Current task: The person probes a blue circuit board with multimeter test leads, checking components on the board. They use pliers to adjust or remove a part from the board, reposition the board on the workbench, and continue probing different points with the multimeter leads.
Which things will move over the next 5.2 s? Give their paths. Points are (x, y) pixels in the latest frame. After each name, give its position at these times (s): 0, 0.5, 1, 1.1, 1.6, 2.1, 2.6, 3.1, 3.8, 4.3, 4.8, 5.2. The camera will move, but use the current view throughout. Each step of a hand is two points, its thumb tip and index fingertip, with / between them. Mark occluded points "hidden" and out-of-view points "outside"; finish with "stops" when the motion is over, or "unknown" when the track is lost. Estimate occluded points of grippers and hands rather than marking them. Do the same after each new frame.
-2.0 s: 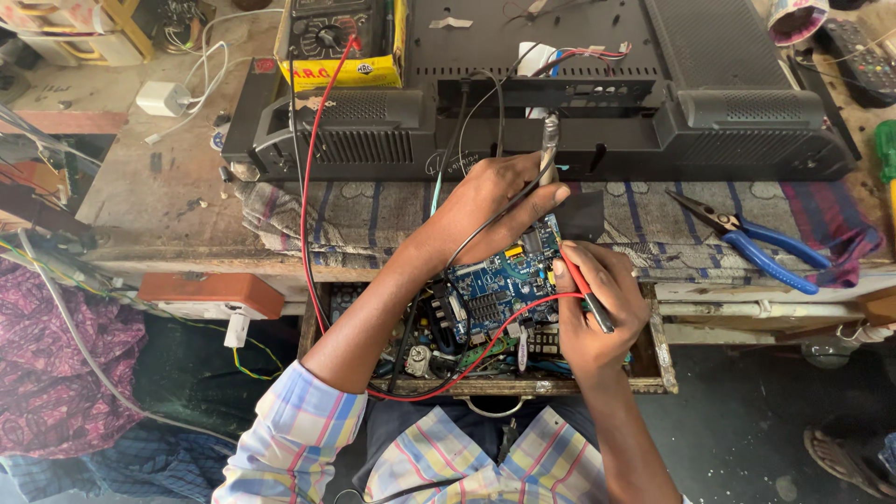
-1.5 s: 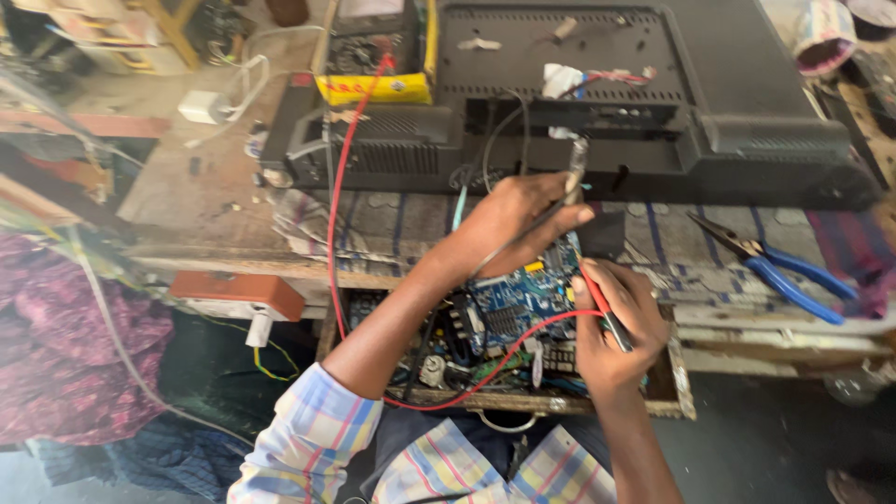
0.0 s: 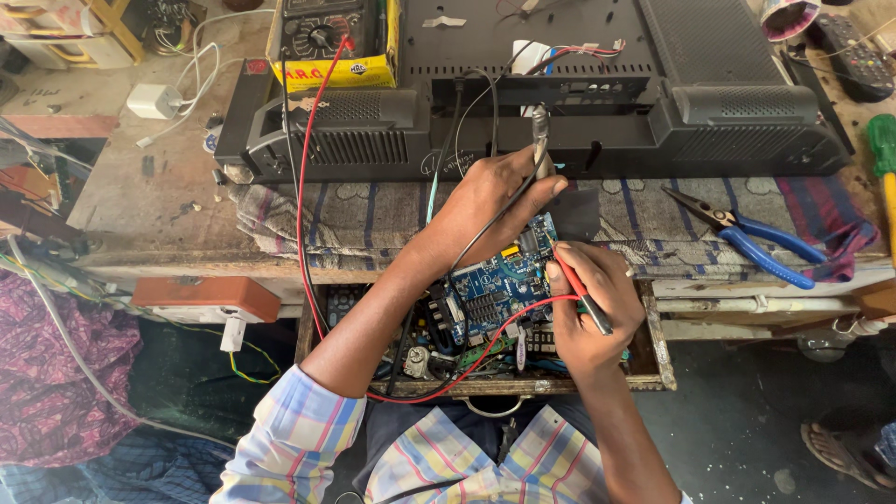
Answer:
taped multimeter probe with black lead: (540, 143) (542, 143) (545, 143) (544, 141) (544, 143) (536, 138) (544, 144) (546, 144) (549, 144) (546, 150) (550, 157) (552, 160)
left hand: (561, 189)/(550, 178) (560, 191)/(547, 181) (563, 188)/(544, 183) (563, 188)/(544, 183) (562, 187)/(545, 182) (555, 186)/(539, 182) (558, 190)/(543, 182) (561, 190)/(540, 182) (564, 190)/(542, 179) (561, 199)/(537, 193) (564, 208)/(542, 195) (564, 210)/(543, 195)

